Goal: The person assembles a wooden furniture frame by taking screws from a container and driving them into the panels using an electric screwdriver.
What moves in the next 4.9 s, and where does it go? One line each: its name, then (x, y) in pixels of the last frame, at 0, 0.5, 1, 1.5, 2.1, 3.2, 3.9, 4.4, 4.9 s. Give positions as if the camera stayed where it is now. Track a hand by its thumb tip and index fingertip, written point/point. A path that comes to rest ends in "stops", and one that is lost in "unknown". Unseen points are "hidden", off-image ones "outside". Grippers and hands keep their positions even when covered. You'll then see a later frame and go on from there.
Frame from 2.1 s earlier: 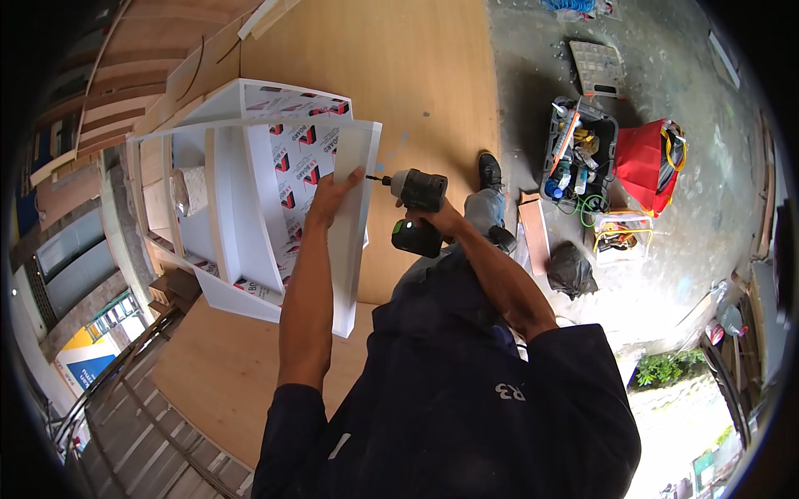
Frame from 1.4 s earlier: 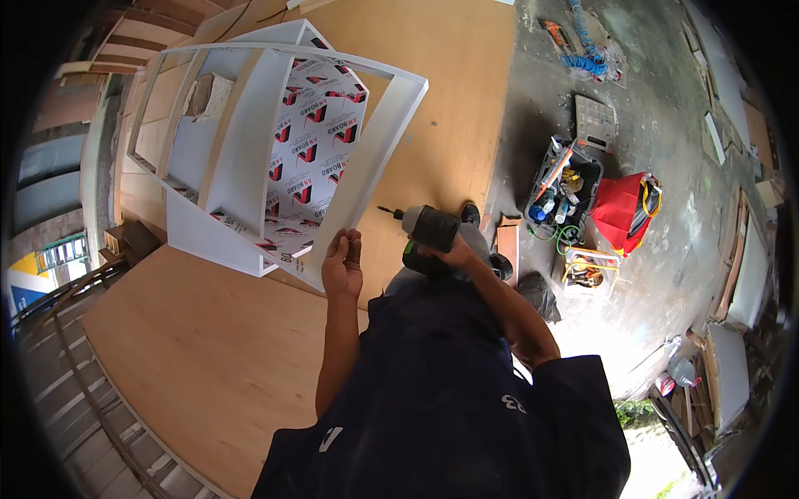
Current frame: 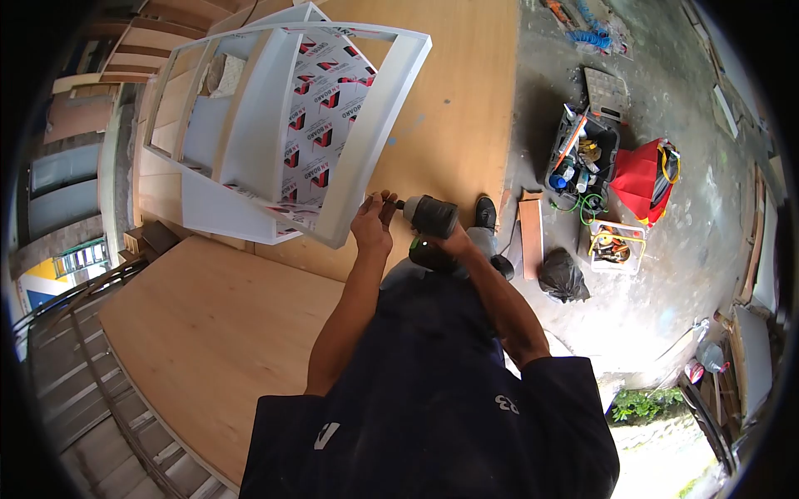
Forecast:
black and grey cordless screwdriver: (432, 225) (422, 219) (423, 217) (422, 217) (421, 218) (415, 215) (411, 211) (409, 209) (420, 203)
small metal screw: (380, 197) (375, 185) (372, 183) (372, 183) (372, 183) (372, 183) hidden hidden hidden
left hand: (376, 195)/(377, 192) (376, 183)/(377, 179) (373, 191)/(373, 197) (361, 201)/(338, 161) (362, 200)/(345, 163) (362, 199)/(345, 162) (362, 199)/(344, 163) (362, 196)/(345, 161) (362, 170)/(352, 156)
right hand: (423, 240)/(418, 216) (413, 231)/(409, 215) (413, 230)/(409, 217) (412, 230)/(409, 220) (411, 232)/(408, 223) (404, 228)/(403, 218) (399, 224)/(398, 214) (400, 222)/(396, 211) (412, 221)/(407, 197)

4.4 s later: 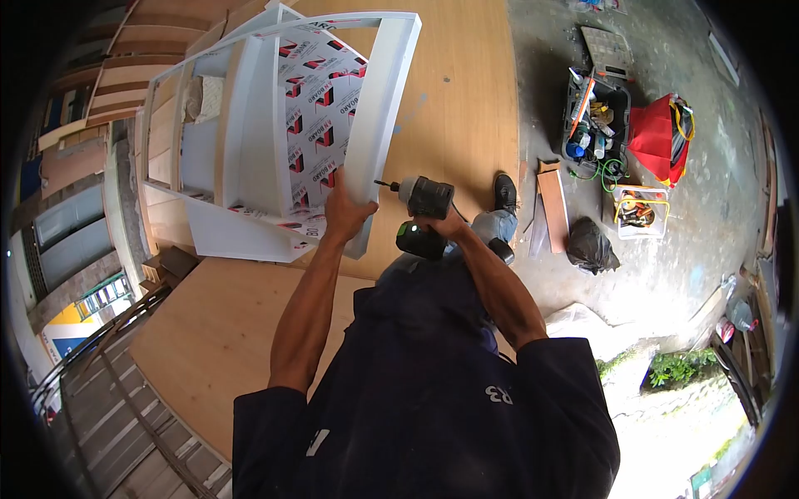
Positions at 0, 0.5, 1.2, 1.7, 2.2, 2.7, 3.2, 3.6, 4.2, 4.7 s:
black and grey cordless screwdriver: (427, 207) (438, 200) (492, 173) (519, 122) (460, 13) outside (362, 22) (356, 34) (337, 54) (280, 55)
left hand: (374, 201)/(349, 166) (370, 174)/(356, 160) (371, 181)/(356, 169) (377, 189)/(367, 197) (247, 108)/(257, 116) (195, 104)/(194, 97) (201, 105)/(203, 104) (207, 107)/(207, 105) (191, 105)/(189, 102) (166, 133)/(168, 127)
right hand: (419, 222)/(413, 210) (432, 220)/(423, 195) (478, 166)/(483, 154) (511, 104)/(507, 92) (445, 7)/(439, 2) outside (350, 30)/(354, 33) (341, 44)/(346, 45) (327, 67)/(330, 64) (270, 68)/(275, 67)

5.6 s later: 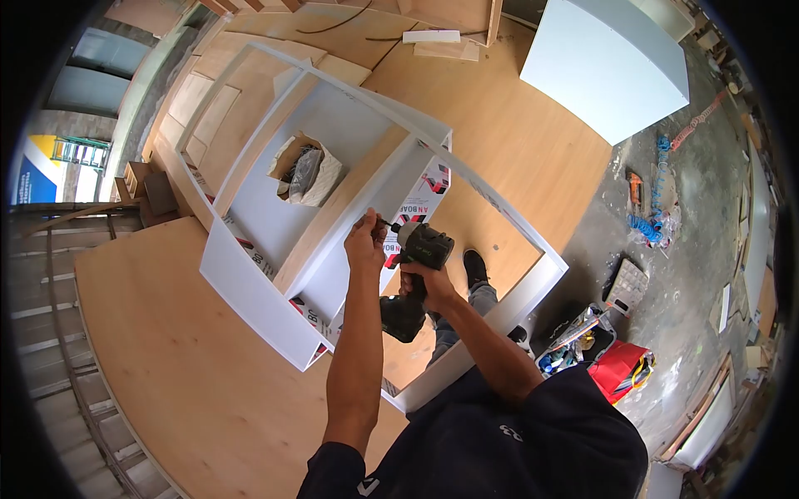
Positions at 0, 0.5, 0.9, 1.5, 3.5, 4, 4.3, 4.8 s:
black and grey cordless screwdriver: (419, 259) (433, 228) (432, 226) (433, 222) hidden (422, 220) (420, 219) (417, 215)
small metal screw: (376, 217) (399, 189) (398, 186) (398, 184) (388, 175) (388, 175) (388, 175) hidden
left hand: (370, 210)/(373, 214) (399, 182)/(404, 186) (396, 181)/(401, 184) (396, 179)/(403, 183) (378, 186)/(360, 163) stops
right hand: (405, 267)/(400, 263) (418, 232)/(411, 228) stops

